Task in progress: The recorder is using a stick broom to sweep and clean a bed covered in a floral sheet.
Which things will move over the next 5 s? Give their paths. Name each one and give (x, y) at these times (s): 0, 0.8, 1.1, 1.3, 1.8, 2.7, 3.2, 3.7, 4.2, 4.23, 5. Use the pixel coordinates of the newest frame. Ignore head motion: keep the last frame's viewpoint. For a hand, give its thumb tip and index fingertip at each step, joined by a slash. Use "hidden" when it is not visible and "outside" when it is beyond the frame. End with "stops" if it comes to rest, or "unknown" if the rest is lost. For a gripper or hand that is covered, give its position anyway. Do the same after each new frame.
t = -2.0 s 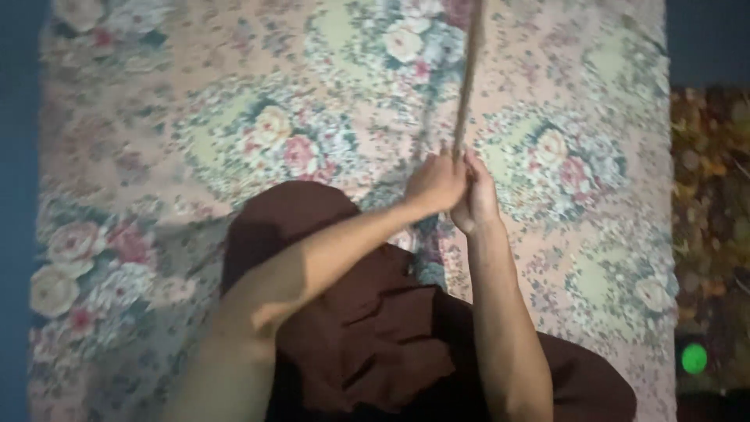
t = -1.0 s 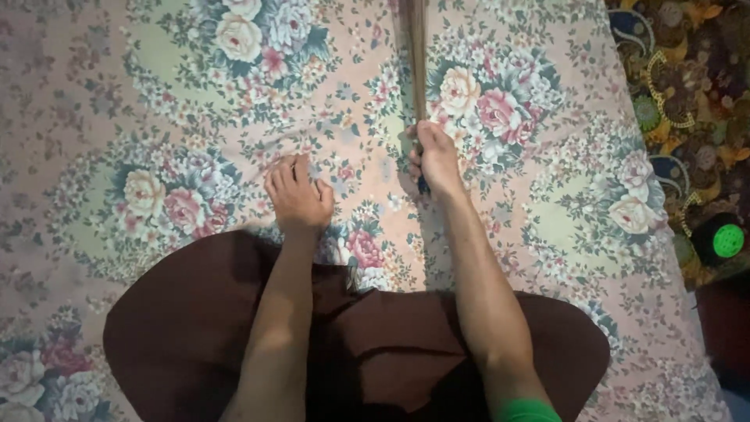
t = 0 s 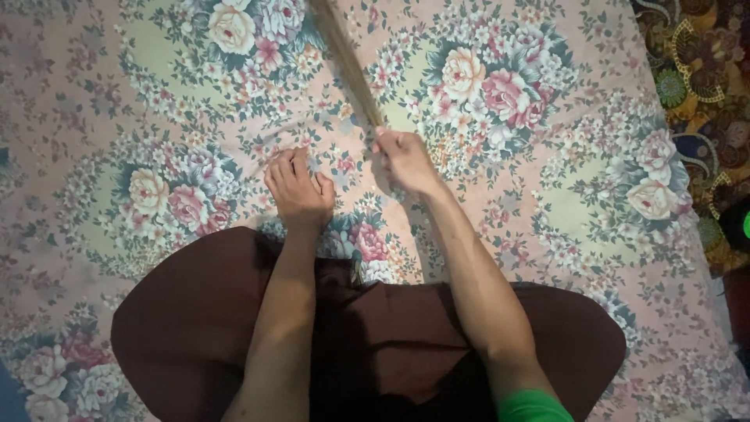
stick broom: (350, 67) (541, 55) (424, 59) (313, 78) (548, 56) (583, 37) (338, 74) (521, 50) (404, 76) (427, 72) (291, 91)
right hand: (381, 130)/(376, 152) (519, 99)/(506, 119) (430, 111)/(420, 135) (364, 140)/(368, 166) (513, 102)/(501, 115) (542, 66)/(516, 87) (393, 146)/(389, 150) (503, 101)/(487, 128) (423, 133)/(420, 144) (439, 129)/(436, 138) (371, 160)/(379, 182)

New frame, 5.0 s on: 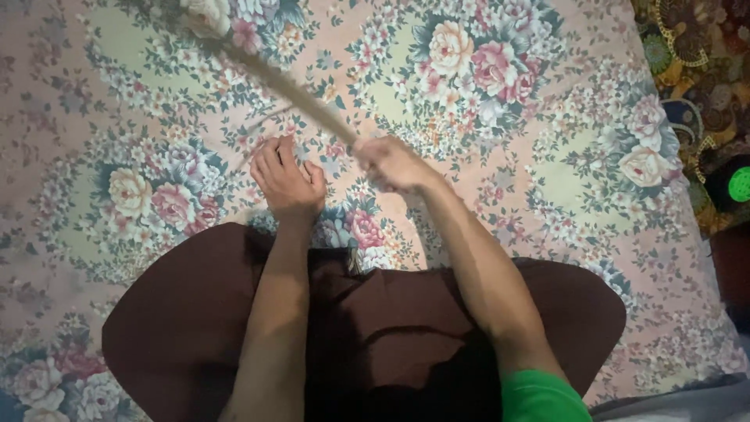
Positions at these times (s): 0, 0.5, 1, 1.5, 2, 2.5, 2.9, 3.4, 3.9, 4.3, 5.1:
stick broom: (270, 77) (558, 42) (309, 63) (513, 33) (261, 84) (495, 41) (322, 78) (251, 114) (403, 71) (246, 163) (278, 104)
left hand: (308, 162)/(288, 136) (308, 166)/(286, 139) (307, 163)/(286, 135) (306, 164)/(286, 138) (310, 164)/(288, 139) (309, 167)/(288, 141) (313, 169)/(288, 141) (334, 190)/(303, 163) (277, 190)/(229, 175) (240, 201)/(185, 200) (322, 184)/(286, 153)
right hand: (358, 145)/(368, 168) (526, 76)/(507, 96) (357, 135)/(356, 152) (486, 80)/(479, 96) (339, 157)/(341, 178) (478, 100)/(468, 122) (365, 145)/(371, 171) (339, 192)/(341, 205) (418, 156)/(421, 164) (346, 219)/(348, 235) (376, 174)/(376, 188)

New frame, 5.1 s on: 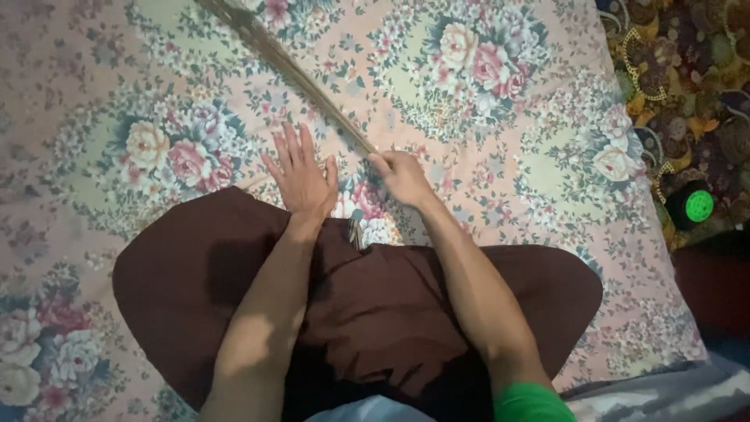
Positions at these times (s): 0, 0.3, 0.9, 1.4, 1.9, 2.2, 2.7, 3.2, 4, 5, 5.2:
stick broom: (299, 80) (503, 59) (349, 32) (591, 58) (360, 32) (445, 42) (423, 25) (434, 43) (342, 51) (349, 49) (498, 33)
right hand: (381, 155)/(379, 170) (499, 112)/(496, 133) (408, 106)/(403, 118) (566, 80)/(555, 108) (408, 104)/(401, 114) (438, 93)/(433, 96) (421, 93)/(416, 92) (436, 87)/(427, 89) (371, 123)/(363, 121) (367, 91)/(365, 106) (485, 75)/(472, 82)

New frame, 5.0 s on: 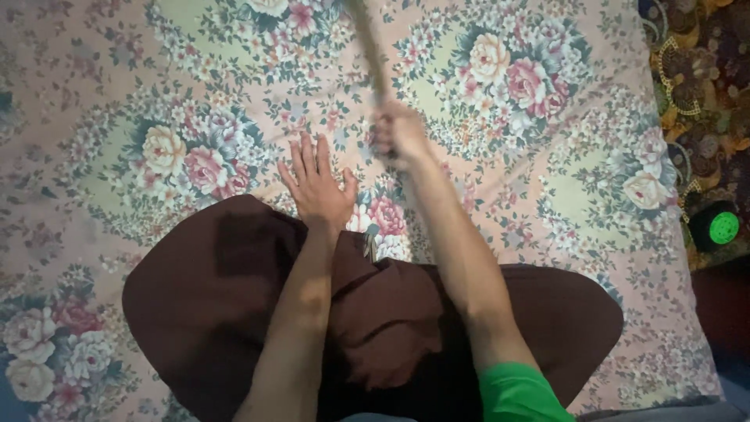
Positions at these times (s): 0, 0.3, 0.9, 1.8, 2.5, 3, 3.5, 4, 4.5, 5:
stick broom: (373, 56) (531, 45) (336, 64) (313, 62) (510, 44) (450, 55) (513, 47) (442, 53) (391, 50) (278, 47)
left hand: (347, 171)/(319, 137) (346, 171)/(318, 137) (346, 171)/(318, 138) (346, 171)/(319, 137) (346, 172)/(319, 137) (347, 172)/(319, 138) (346, 172)/(319, 139) (387, 144)/(399, 133) (354, 133)/(375, 137) (314, 85)/(327, 93)
right hand: (388, 100)/(386, 116) (513, 88)/(499, 94) (364, 117)/(353, 130) (363, 123)/(356, 142) (484, 91)/(471, 95) (449, 103)/(438, 115) (506, 86)/(485, 95) (441, 99)/(412, 122) (392, 112)/(375, 137) (351, 136)/(349, 160)

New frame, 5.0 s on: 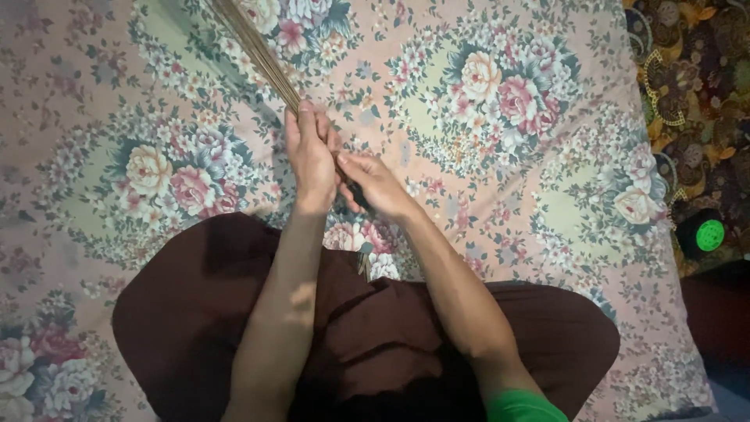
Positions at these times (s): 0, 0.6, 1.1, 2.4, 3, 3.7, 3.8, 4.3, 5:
stick broom: (268, 68) (268, 63) (258, 68) (318, 63) (388, 67) outside outside outside (578, 73)
left hand: (306, 106)/(319, 114) (312, 111)/(322, 131) (300, 109)/(316, 125) (346, 121)/(359, 128) (354, 146)/(328, 124) (375, 155)/(338, 122) (375, 155)/(339, 122) (373, 154)/(339, 123) (367, 161)/(329, 129)
right hand: (344, 155)/(342, 179) (350, 155)/(352, 190) (398, 145)/(360, 160) (358, 159)/(346, 153) (401, 135)/(395, 147) (393, 64)/(388, 78) (418, 43)/(414, 51) (504, 41)/(488, 51) (538, 127)/(522, 143)

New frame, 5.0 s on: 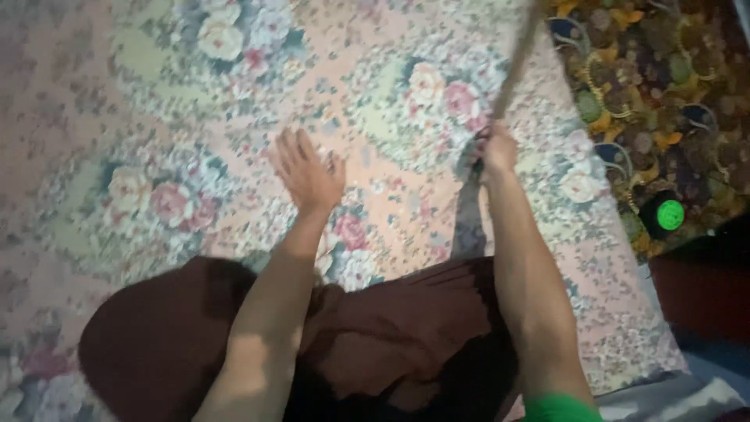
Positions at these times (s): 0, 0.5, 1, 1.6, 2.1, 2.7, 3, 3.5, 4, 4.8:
stick broom: (517, 64) (243, 144) (475, 77) (308, 89) (490, 57) (361, 70) (491, 59) (310, 82) (513, 66) outside
left hand: (333, 154)/(295, 126) (240, 184)/(193, 169) (237, 184)/(197, 166) (236, 185)/(197, 168) (235, 185)/(195, 169) (233, 188)/(195, 171) (235, 189)/(196, 172) (233, 187)/(196, 172) (233, 189)/(193, 172) (144, 235)/(97, 221)
right hand: (489, 116)/(477, 131) (329, 192)/(323, 202) (462, 105)/(449, 119) (340, 145)/(330, 150) (470, 91)/(454, 96) (378, 124)/(368, 128) (477, 104)/(460, 109) (350, 127)/(340, 138) (476, 106)/(467, 113) (165, 240)/(165, 229)

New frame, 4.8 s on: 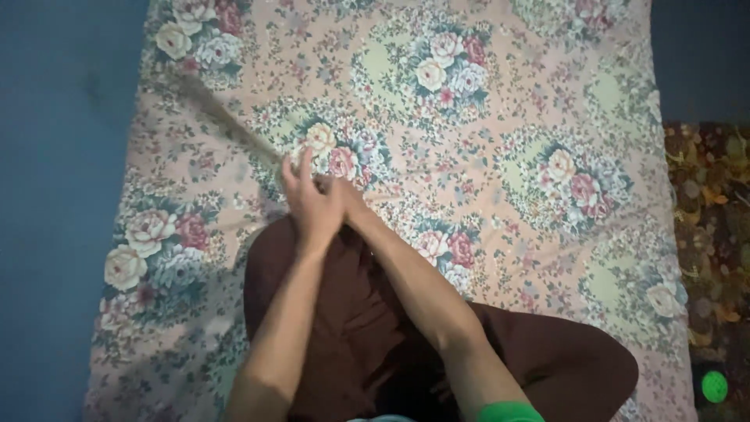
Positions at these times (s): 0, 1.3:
stick broom: (244, 135) (295, 197)
left hand: (328, 175)/(305, 152) (453, 129)/(443, 58)
right hand: (314, 192)/(313, 185) (486, 126)/(534, 83)

